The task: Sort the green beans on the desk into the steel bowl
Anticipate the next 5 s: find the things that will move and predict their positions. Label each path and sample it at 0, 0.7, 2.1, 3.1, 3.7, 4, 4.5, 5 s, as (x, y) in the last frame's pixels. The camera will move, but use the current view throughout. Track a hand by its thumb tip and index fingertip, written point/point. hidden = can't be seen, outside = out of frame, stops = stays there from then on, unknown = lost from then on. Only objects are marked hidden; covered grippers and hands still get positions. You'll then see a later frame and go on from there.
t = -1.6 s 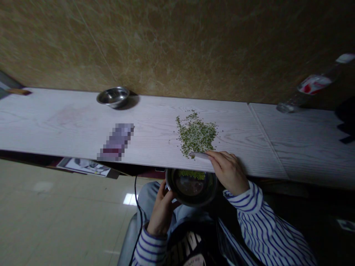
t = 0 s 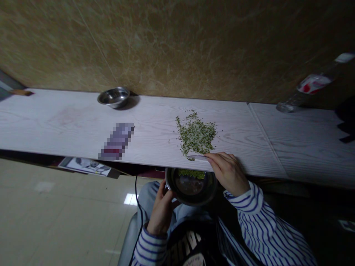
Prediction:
large steel bowl: (191, 185) (190, 185) (189, 185) (180, 188) (181, 195) (181, 194) (186, 197) (187, 194)
clear plastic scraper: (200, 157) (199, 158) (197, 161) (195, 167) (207, 166) (211, 163) (222, 160) (228, 158)
left hand: (176, 188)/(173, 178) (176, 189)/(172, 177) (174, 188)/(170, 177) (166, 198)/(162, 186) (165, 208)/(162, 192) (167, 205)/(165, 190) (169, 203)/(166, 190) (171, 199)/(168, 188)
right hand: (209, 159)/(204, 157) (209, 161)/(203, 158) (207, 164)/(202, 160) (207, 169)/(201, 166) (219, 172)/(214, 166) (222, 170)/(219, 162) (233, 168)/(230, 160) (238, 165)/(236, 158)

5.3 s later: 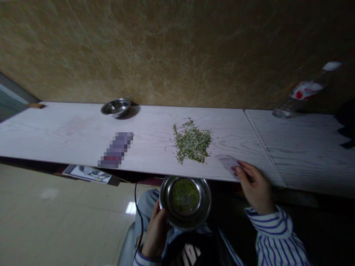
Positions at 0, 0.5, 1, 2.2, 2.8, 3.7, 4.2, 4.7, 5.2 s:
clear plastic scraper: (229, 163) (217, 161) (178, 164) (187, 146) (192, 142) (191, 144) (167, 136) (174, 147) (183, 154)
left hand: (169, 206)/(167, 194) (170, 203)/(166, 193) (166, 200)/(163, 191) (167, 198)/(165, 191) (168, 199)/(166, 191) (168, 201)/(166, 192) (164, 202)/(163, 192) (166, 204)/(165, 194) (167, 205)/(166, 195)
right hand: (236, 169)/(235, 163) (222, 167)/(222, 160) (185, 168)/(182, 161) (193, 148)/(191, 143) (199, 145)/(196, 139) (196, 144)/(192, 144) (174, 131)/(171, 133) (181, 142)/(178, 144) (192, 147)/(185, 150)

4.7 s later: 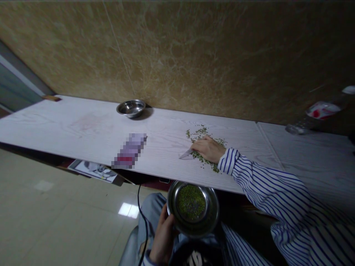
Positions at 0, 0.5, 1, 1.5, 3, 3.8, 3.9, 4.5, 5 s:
clear plastic scraper: (187, 154) (197, 162) (207, 157) (201, 160) (202, 171) (201, 177) (207, 177) (211, 183) (207, 184)
right hand: (196, 149)/(192, 151) (208, 156)/(200, 158) (216, 159)/(210, 156) (206, 163)/(201, 161) (214, 178)/(206, 174) (214, 186)/(208, 180) (217, 185)/(211, 179) (223, 191)/(216, 184) (219, 193)/(212, 185)

